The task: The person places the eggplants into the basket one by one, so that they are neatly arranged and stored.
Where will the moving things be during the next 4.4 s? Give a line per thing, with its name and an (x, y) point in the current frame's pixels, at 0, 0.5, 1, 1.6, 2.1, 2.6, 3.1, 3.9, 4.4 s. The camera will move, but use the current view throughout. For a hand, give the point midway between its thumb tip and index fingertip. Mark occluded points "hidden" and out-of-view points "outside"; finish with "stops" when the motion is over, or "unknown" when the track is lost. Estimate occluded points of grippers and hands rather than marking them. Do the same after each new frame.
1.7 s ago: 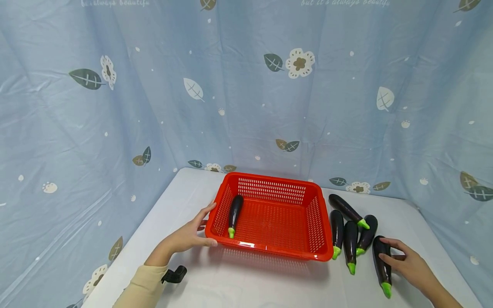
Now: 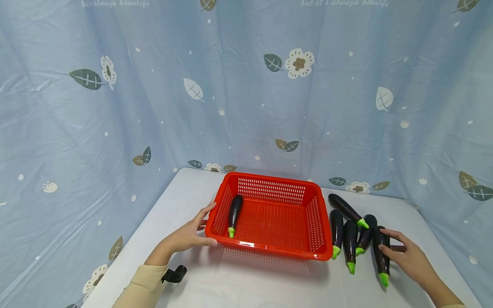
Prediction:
dark purple eggplant with green stem: (381, 254) (378, 250) (373, 245) (364, 239) (358, 236) (354, 233) (350, 231) (346, 227) (343, 223)
right hand: (381, 238) (378, 234) (372, 230) (362, 226) (356, 223) (352, 220) (349, 217) (344, 213) (341, 209)

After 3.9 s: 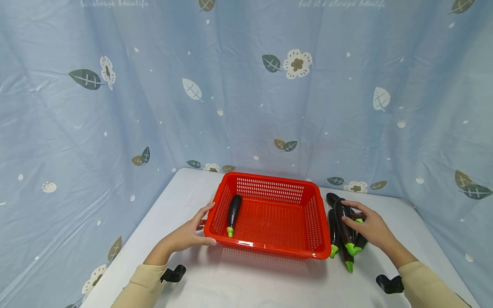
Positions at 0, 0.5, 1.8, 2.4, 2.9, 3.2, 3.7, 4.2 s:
dark purple eggplant with green stem: (344, 226) (341, 222) (331, 213) (324, 209) (316, 207) (312, 207) (304, 204) (298, 202)
right hand: (342, 212) (339, 208) (329, 201) (322, 196) (313, 195) (309, 194) (301, 192) (294, 190)

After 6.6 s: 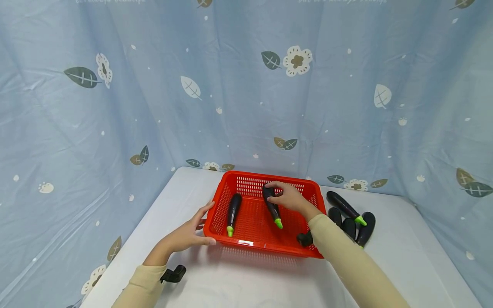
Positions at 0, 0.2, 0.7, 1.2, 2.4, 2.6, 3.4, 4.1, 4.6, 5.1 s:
dark purple eggplant with green stem: (272, 204) (270, 205) (263, 206) (258, 209) (249, 213) stops
right hand: (264, 195) (262, 195) (257, 197) (250, 199) (243, 205) (242, 206) (244, 204) (247, 203) (250, 203) (253, 202)

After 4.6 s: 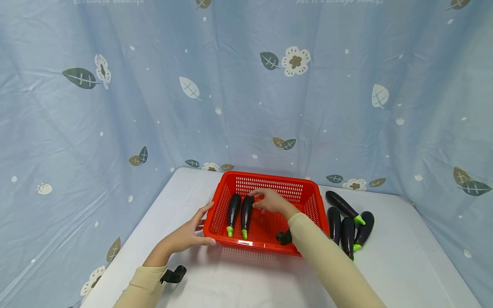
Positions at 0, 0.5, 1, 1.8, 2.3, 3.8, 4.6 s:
right hand: (249, 203) (253, 202) (257, 201) (265, 198) (272, 196) (290, 191) (302, 189)

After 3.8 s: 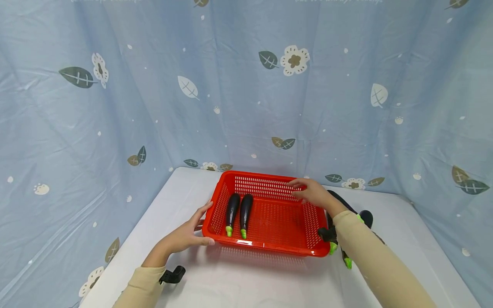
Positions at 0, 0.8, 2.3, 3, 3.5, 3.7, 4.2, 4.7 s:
right hand: (289, 190) (301, 188) (321, 189) (328, 193) (332, 197) (335, 198) (343, 203) (349, 205)

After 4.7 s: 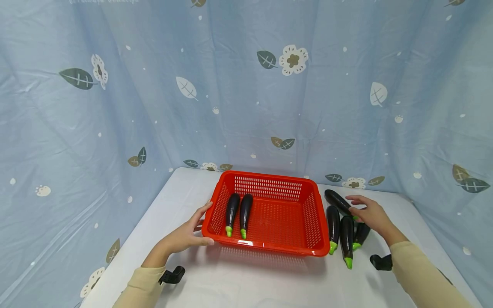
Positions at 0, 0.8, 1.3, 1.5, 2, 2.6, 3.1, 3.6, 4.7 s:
dark purple eggplant with green stem: (363, 229) (363, 229) (363, 229) (363, 228) (363, 229) (369, 231) (373, 234) (373, 233) (372, 228)
right hand: (349, 205) (358, 210) (363, 215) (364, 216) (365, 220) (371, 223) (375, 225) (376, 224) (374, 219)

